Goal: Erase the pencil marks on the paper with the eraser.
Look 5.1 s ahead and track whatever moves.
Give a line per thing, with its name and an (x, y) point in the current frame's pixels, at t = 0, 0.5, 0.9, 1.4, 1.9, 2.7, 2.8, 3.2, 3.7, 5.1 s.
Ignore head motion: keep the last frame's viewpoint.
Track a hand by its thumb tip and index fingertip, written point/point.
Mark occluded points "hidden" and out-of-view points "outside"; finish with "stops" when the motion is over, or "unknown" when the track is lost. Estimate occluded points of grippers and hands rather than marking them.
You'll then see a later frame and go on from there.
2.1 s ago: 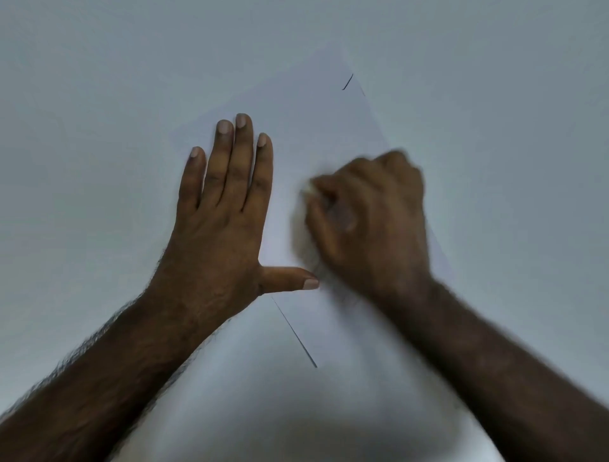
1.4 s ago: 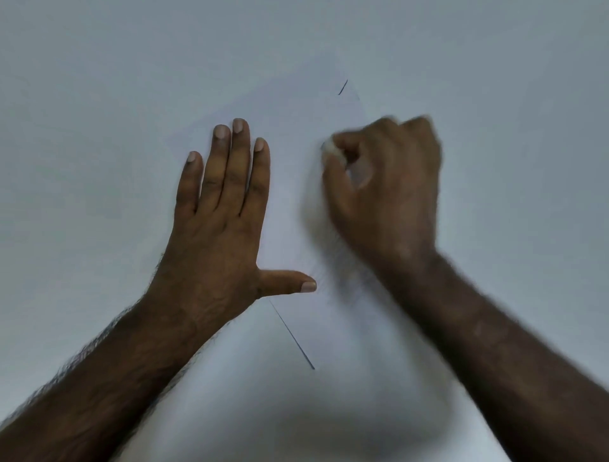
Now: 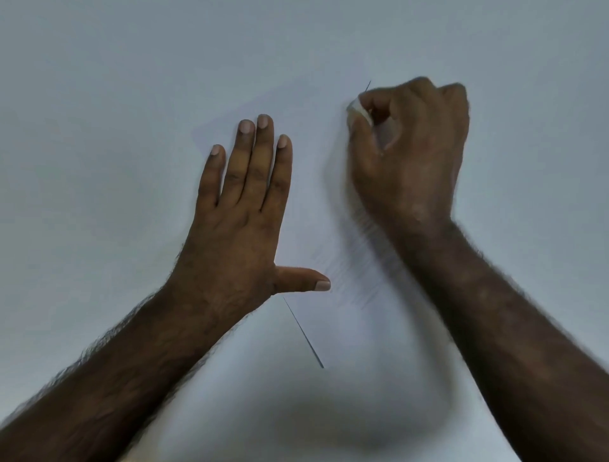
small white eraser: (358, 111) (325, 202) (287, 176) (291, 152) (315, 179) (330, 130) (327, 139) (343, 154) (367, 145) (347, 201)
white sheet of paper: (333, 203) (330, 195) (325, 195) (324, 195) (329, 198) (352, 173) (341, 177) (327, 192) (321, 199) (311, 210)
left hand: (336, 274)/(277, 140) (321, 242)/(245, 132) (311, 238)/(227, 130) (312, 240)/(230, 129) (312, 244)/(228, 132) (308, 254)/(246, 126) (304, 222)/(247, 118) (288, 172)/(285, 107) (303, 214)/(291, 135) (310, 301)/(283, 151)
right hand: (368, 108)/(365, 116) (331, 207)/(334, 200) (291, 176)/(292, 174) (295, 151)/(296, 154) (327, 183)/(327, 176) (339, 131)/(340, 129) (336, 142)/(337, 138) (351, 158)/(352, 156) (375, 154)/(374, 149) (358, 204)/(356, 206)

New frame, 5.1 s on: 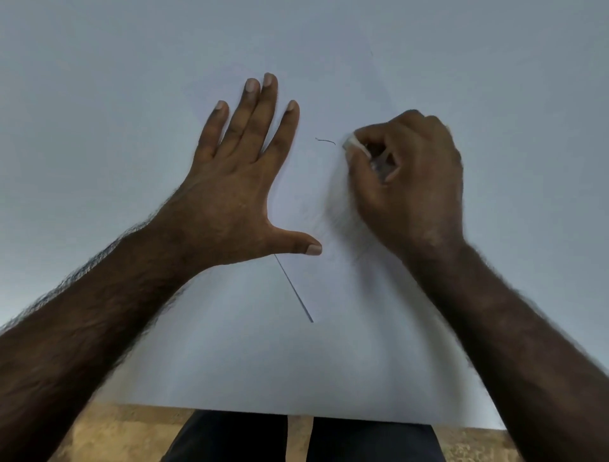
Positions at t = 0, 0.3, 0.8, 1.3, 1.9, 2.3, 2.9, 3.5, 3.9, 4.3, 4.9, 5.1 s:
small white eraser: (355, 145) (328, 165) (345, 141) (338, 162) (299, 203) (307, 210) (357, 177) (343, 175) (354, 154) (360, 128) (349, 174) (364, 234)
white sheet of paper: (319, 160) (319, 160) (319, 160) (319, 160) (319, 160) (319, 160) (325, 164) (314, 174) stops
left hand: (326, 242)/(289, 99) (327, 238)/(289, 101) (326, 239)/(290, 100) (327, 238)/(289, 100) (325, 231)/(289, 101) (326, 235)/(289, 101) (350, 218)/(323, 90) (357, 236)/(336, 99) (358, 239)/(338, 100) (358, 240)/(338, 99) stops
right hand: (367, 147)/(365, 150) (338, 169)/(337, 168) (356, 142)/(356, 142) (349, 167)/(348, 166) (317, 203)/(314, 199) (327, 212)/(319, 202) (366, 186)/(368, 176) (357, 180)/(353, 179) (368, 159)/(362, 157) (380, 125)/(376, 127) (370, 171)/(363, 167) (387, 239)/(377, 228)

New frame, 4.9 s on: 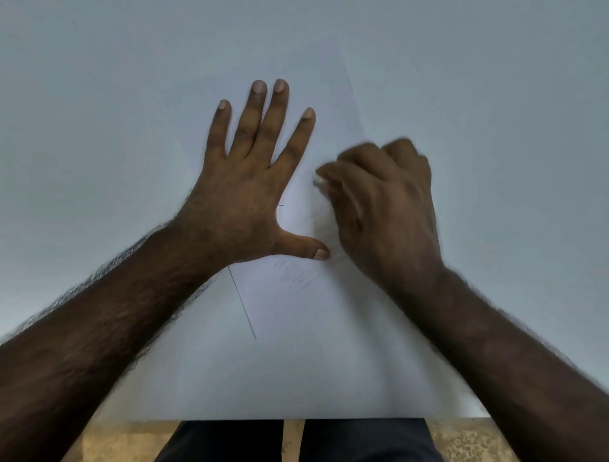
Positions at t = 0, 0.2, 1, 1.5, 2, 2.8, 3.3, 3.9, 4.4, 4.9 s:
small white eraser: (320, 181) (340, 238) (293, 229) (268, 246) (313, 185) (301, 180) (268, 248) (328, 187) (302, 227) (285, 254)
left hand: (332, 247)/(302, 108) (332, 247)/(302, 105) (300, 270)/(236, 153) (296, 264)/(234, 152) (300, 276)/(235, 150) stops
right hand: (339, 177)/(333, 173) (362, 241)/(352, 231) (308, 234)/(306, 226) (279, 249)/(279, 243) (319, 187)/(317, 185) (308, 180)/(308, 179) (278, 248)/(279, 241) (335, 186)/(333, 187) (310, 232)/(311, 229) (290, 259)/(292, 250)

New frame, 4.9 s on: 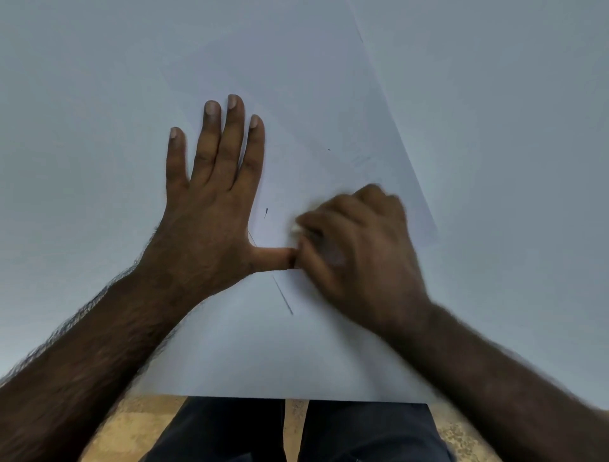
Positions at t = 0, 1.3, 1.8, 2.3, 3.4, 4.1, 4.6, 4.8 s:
small white eraser: (298, 230) (338, 185) (333, 185) (373, 140) (338, 177) (342, 198) (305, 214) (350, 166)
white sheet of paper: (304, 151) (304, 151) (304, 151) (304, 151) (304, 151) (305, 152) (312, 133) (312, 133)
left hand: (311, 250)/(251, 121) (340, 228)/(320, 104) (342, 231)/(318, 105) (338, 232)/(317, 105) (343, 232)/(320, 106) (333, 227)/(307, 112) (320, 246)/(281, 119) (320, 249)/(282, 117)
right hand: (303, 235)/(305, 226) (348, 191)/(349, 191) (344, 189)/(345, 186) (382, 139)/(380, 141) (343, 179)/(342, 176) (350, 202)/(353, 195) (310, 220)/(311, 212) (358, 169)/(357, 170)

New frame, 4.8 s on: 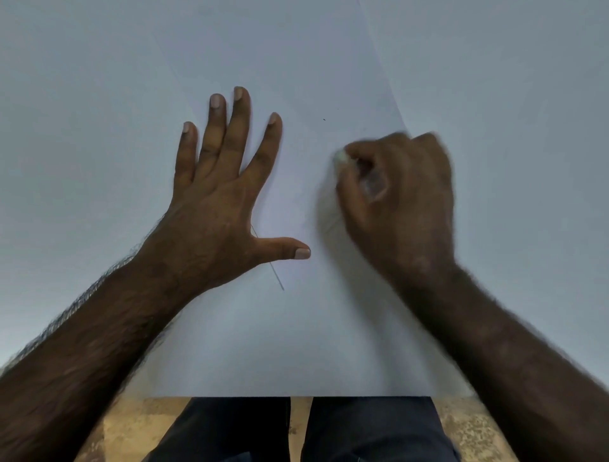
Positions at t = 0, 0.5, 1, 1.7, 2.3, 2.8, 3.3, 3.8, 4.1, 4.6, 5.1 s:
small white eraser: (344, 159) (298, 223) (322, 187) (288, 226) (348, 149) (324, 190) (309, 234) (335, 188) (309, 240) (329, 209) (350, 188)
left hand: (317, 245)/(271, 114) (317, 241)/(272, 117) (317, 247)/(274, 118) (317, 239)/(274, 120) (316, 250)/(275, 118) (324, 251)/(297, 116) (327, 255)/(298, 117) (321, 259)/(298, 117) stops
right hand: (352, 161)/(351, 163) (297, 223)/(300, 218) (326, 189)/(326, 184) (289, 228)/(289, 221) (360, 146)/(358, 148) (333, 197)/(333, 191) (317, 239)/(317, 227) (349, 190)/(346, 185) (318, 242)/(317, 228) (342, 210)/(340, 203) (366, 187)/(364, 182)

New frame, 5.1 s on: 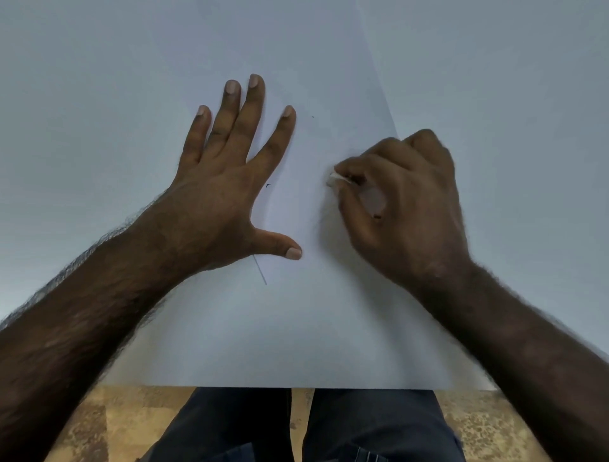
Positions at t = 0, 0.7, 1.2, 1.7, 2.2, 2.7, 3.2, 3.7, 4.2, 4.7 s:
small white eraser: (338, 179) (343, 164) (339, 170) (298, 211) (292, 225) (317, 217) (321, 245) (349, 185) (316, 223) (332, 222)
left hand: (309, 250)/(286, 106) (317, 259)/(307, 112) (317, 257)/(307, 112) (319, 252)/(305, 116) (326, 246)/(310, 116) (319, 259)/(306, 113) (319, 260)/(308, 113) (316, 259)/(306, 111) (319, 253)/(305, 112) (320, 253)/(304, 112)
right hand: (354, 178)/(352, 173) (357, 165)/(355, 161) (351, 174)/(349, 169) (309, 218)/(306, 211) (293, 228)/(290, 217) (330, 219)/(325, 211) (328, 248)/(324, 237) (360, 189)/(361, 187) (328, 227)/(330, 220) (343, 227)/(348, 223)

